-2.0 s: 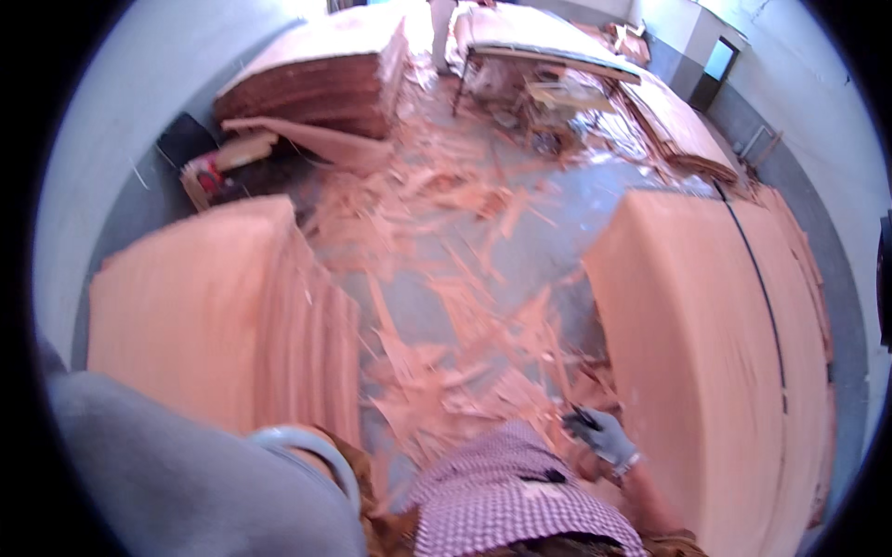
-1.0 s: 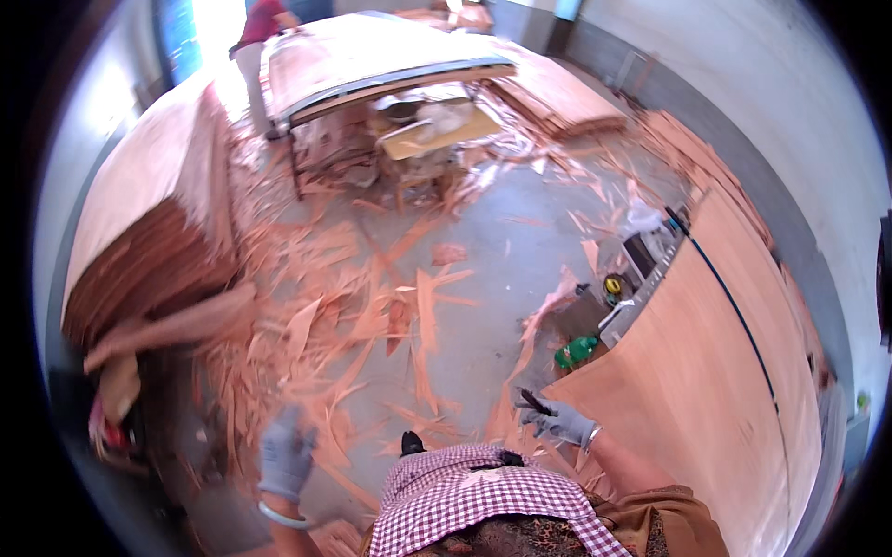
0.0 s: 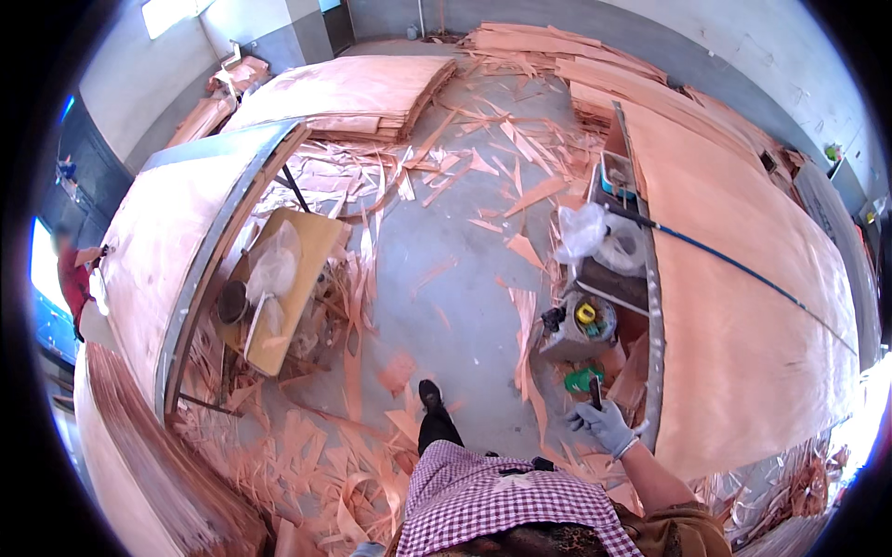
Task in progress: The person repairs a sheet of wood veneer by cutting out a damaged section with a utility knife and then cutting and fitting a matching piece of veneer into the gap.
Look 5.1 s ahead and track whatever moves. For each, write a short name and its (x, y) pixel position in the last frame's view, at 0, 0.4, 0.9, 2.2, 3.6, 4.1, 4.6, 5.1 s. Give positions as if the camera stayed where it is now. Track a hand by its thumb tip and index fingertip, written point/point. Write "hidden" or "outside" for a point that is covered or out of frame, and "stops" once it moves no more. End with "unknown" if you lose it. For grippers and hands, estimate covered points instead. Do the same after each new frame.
black utility knife: (595, 394) (556, 297) (531, 245) (738, 177) hidden (621, 211) (607, 187) (598, 179)
white tape strip: hidden hidden hidden (648, 182) (612, 203) (560, 139) (489, 115) (589, 185)
wooden-handled brush: (617, 181) (617, 181) (617, 181) (617, 181) hidden (613, 199) (607, 177) (605, 167)
left hand: (380, 538)/(381, 541) (355, 345)/(359, 349) (445, 226)/(453, 232) (592, 183)/(595, 193) (621, 179)/(624, 183) (542, 127)/(542, 128) (532, 144)/(529, 150) (614, 180)/(620, 186)
right hand: (578, 408)/(573, 418) (541, 304)/(536, 307) (523, 249)/(521, 255) (745, 176)/(748, 176) (606, 197)/(609, 196) (608, 209)/(611, 213) (590, 185)/(601, 188) (587, 174)/(592, 177)

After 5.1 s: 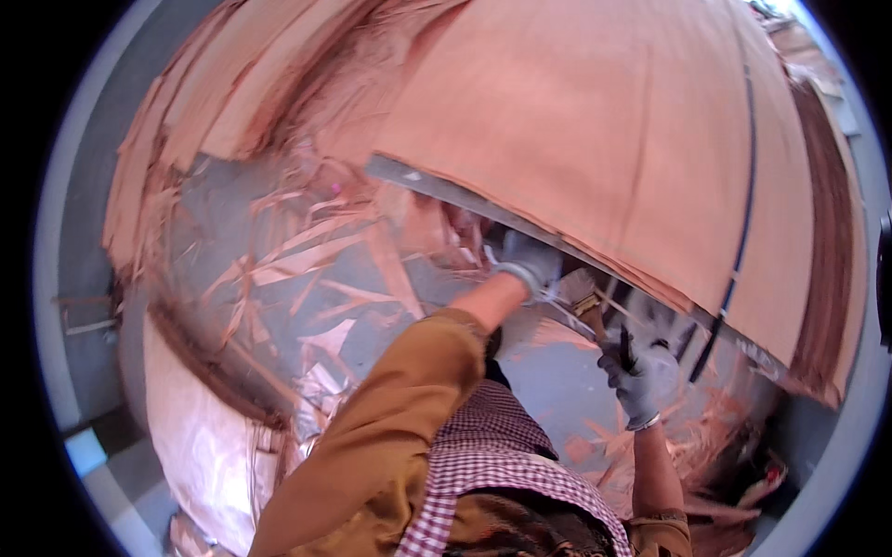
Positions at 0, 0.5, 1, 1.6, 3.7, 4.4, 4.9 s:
black utility knife: (626, 350) (621, 310) (525, 325) (446, 229) (621, 520) (730, 501) (797, 412)
tapered veneer piece: (392, 267) (392, 267) (392, 267) (392, 267) (607, 442) (792, 377) (793, 376)
white tape strip: (562, 308) (356, 324) (242, 327) (330, 402) hidden (776, 423) hidden
wooden-handled brush: (588, 304) (590, 280) (588, 284) (588, 284) (588, 284) hidden hidden
left hand: (561, 251)/(562, 233) (475, 266)/(473, 257) (234, 378)/(232, 381) (369, 398)/(370, 391) (572, 490)/(579, 482) (788, 405)/(785, 410) (799, 403)/(793, 405)
right hand: (609, 361)/(608, 347) (611, 318)/(610, 305) (530, 339)/(525, 325) (446, 238)/(446, 237) (611, 525)/(617, 508) (722, 502)/(732, 499) (795, 416)/(795, 406)

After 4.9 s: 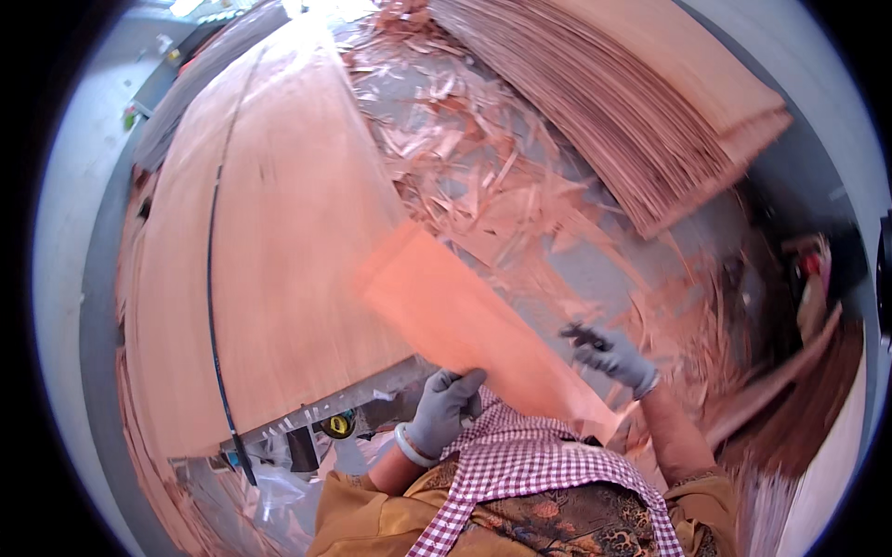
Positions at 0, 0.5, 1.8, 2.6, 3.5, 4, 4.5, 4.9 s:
black utility knife: (588, 337) (557, 155) (255, 101) (273, 149) (286, 188) (278, 155) (249, 150) (275, 213)
tapered veneer piece: (474, 327) (482, 176) (229, 153) (277, 193) (275, 193) (275, 196) (276, 194) (277, 185)
left hand: (480, 378)/(485, 385) (471, 227)/(476, 220) (304, 203)/(305, 207) (289, 208)/(287, 215) (290, 214)/(279, 224) (283, 202)/(275, 222) stops
right hand: (577, 356)/(568, 336) (553, 168)/(551, 165) (258, 94)/(249, 97) (275, 143)/(271, 148) (288, 173)/(286, 175) (277, 144)/(275, 145) (250, 139)/(249, 138) (269, 203)/(269, 206)

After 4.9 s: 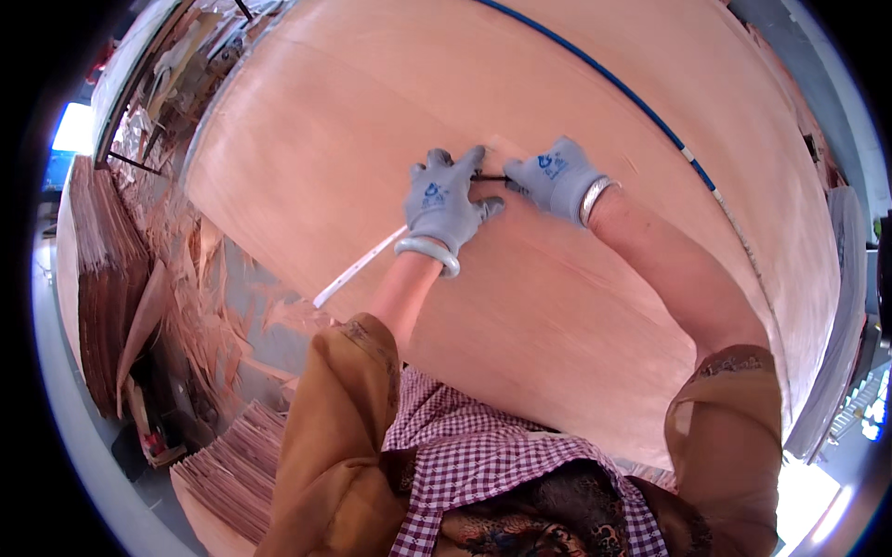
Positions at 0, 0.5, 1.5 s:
black utility knife: (495, 178) (603, 194) (661, 336)
white tape strip: (360, 265) (358, 264) (407, 270)
left hand: (495, 205)/(477, 154) (489, 198)/(481, 152) (567, 225)/(553, 207)
right hand: (525, 186)/(527, 182) (624, 211)/(629, 209) (666, 359)/(671, 360)

